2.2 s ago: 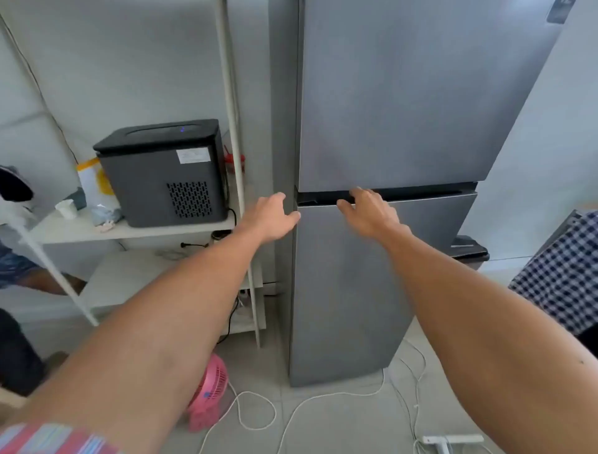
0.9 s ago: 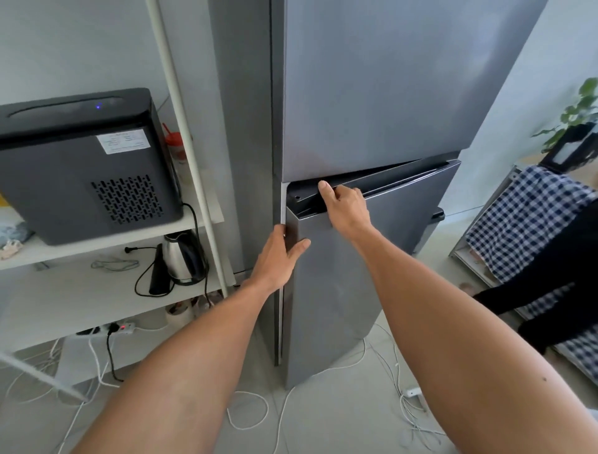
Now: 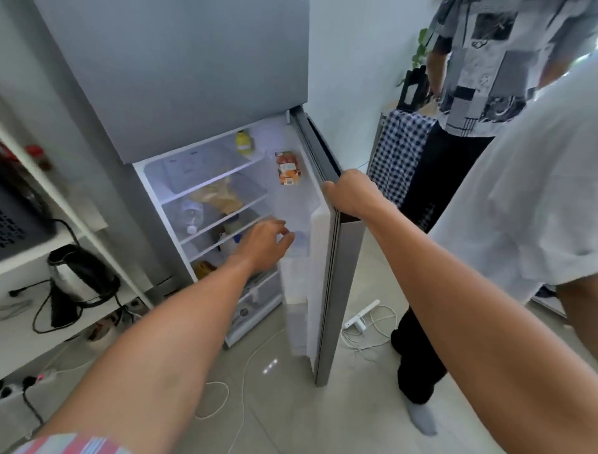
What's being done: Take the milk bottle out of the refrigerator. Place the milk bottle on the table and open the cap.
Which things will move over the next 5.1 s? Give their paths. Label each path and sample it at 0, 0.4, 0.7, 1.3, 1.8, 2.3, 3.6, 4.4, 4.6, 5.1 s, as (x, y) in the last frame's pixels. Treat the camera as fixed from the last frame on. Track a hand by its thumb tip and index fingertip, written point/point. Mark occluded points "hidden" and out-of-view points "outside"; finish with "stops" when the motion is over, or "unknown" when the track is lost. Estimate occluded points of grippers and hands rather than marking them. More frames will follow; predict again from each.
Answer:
gray lower refrigerator door: (320, 242) (333, 228) (325, 220) (321, 214) (323, 210) (330, 229) (218, 234) (227, 220) (231, 223) (231, 223)
translucent plastic milk bottle: (295, 275) (295, 275) (295, 275) (329, 262) (316, 260) (290, 253) (116, 235) (123, 224) (139, 218) (224, 193)
blue bottle cap: hidden hidden (337, 232) (337, 235) (293, 241) (284, 209) (92, 179) (93, 169) (111, 162) (209, 141)
left hand: (292, 232)/(288, 234) (339, 228)/(328, 236) (329, 227)/(327, 224) (324, 245)/(337, 265) (290, 250)/(304, 257) (268, 216)/(283, 237) (83, 197)/(89, 224) (90, 191)/(87, 214) (105, 185)/(103, 206) (201, 156)/(200, 177)
right hand: (330, 183)/(340, 191) (386, 171)/(394, 181) (391, 167)/(402, 182) (389, 170)/(403, 186) (387, 170)/(402, 184) (382, 173)/(394, 187) (184, 205)/(176, 179) (181, 190)/(163, 169) (187, 200)/(194, 215) (254, 193)/(239, 218)

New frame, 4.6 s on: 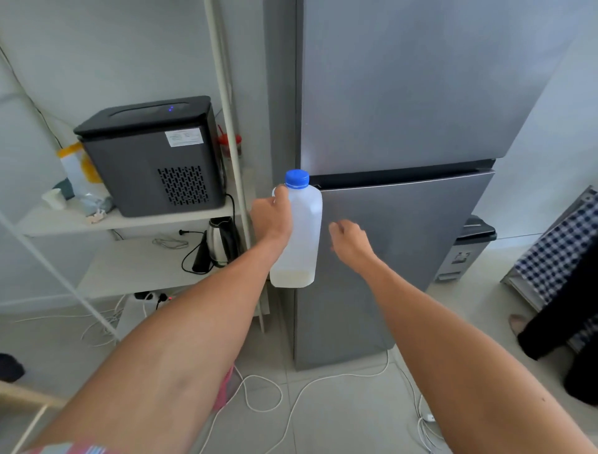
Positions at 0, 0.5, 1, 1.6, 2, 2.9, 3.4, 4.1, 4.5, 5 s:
translucent plastic milk bottle: (296, 232) (386, 242) (486, 291) outside hidden hidden hidden hidden hidden hidden
blue bottle cap: (297, 178) (393, 184) (524, 231) hidden hidden hidden hidden hidden hidden hidden
left hand: (281, 193)/(274, 212) (373, 194)/(364, 214) (503, 233)/(484, 259) outside unknown
right hand: (335, 225)/(335, 241) (406, 245)/(378, 263) (534, 317)/(483, 323) unknown

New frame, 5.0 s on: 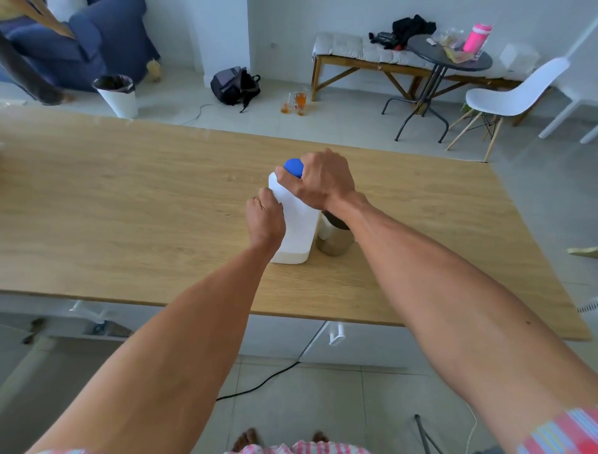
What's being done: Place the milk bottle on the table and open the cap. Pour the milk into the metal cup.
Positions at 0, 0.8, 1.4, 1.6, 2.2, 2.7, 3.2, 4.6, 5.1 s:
blue bottle cap: (294, 168) (298, 165) (300, 166) (300, 163) (318, 127) (340, 234) (332, 271) stops
left hand: (266, 199)/(268, 209) (270, 196)/(272, 206) (270, 195)/(272, 207) (268, 194)/(275, 206) (269, 196)/(273, 207) (273, 194)/(278, 209) (272, 193)/(282, 211) (270, 189)/(272, 203) (301, 170)/(286, 187)
right hand: (280, 169)/(313, 181) (284, 166)/(317, 176) (295, 174)/(310, 168) (280, 165)/(307, 155) (307, 142)/(315, 122) (328, 245)/(341, 225) (321, 279)/(329, 267) (349, 240)/(346, 247) (356, 240)/(347, 241)

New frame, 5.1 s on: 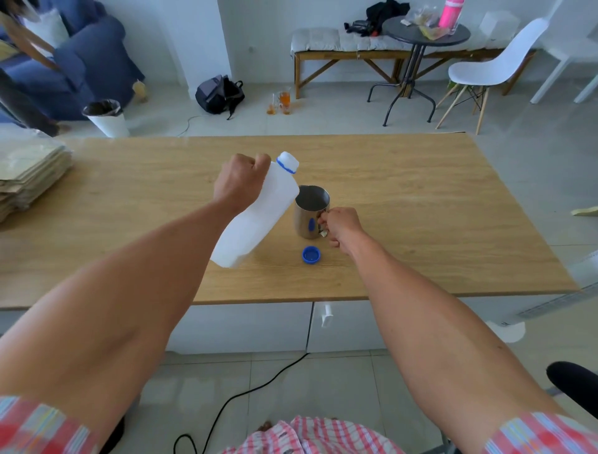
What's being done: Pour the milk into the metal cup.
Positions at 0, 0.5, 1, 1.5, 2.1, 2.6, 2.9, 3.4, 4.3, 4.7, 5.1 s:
translucent plastic milk bottle: (258, 212) (259, 224) (255, 222) (251, 219) (245, 218) stops
left hand: (259, 159)/(246, 176) (276, 176)/(265, 196) (283, 182)/(273, 200) (285, 181)/(274, 197) (288, 178)/(276, 190) (289, 178)/(278, 188) (289, 178)/(277, 188) (289, 178)/(278, 187) (291, 180)/(279, 188) stops

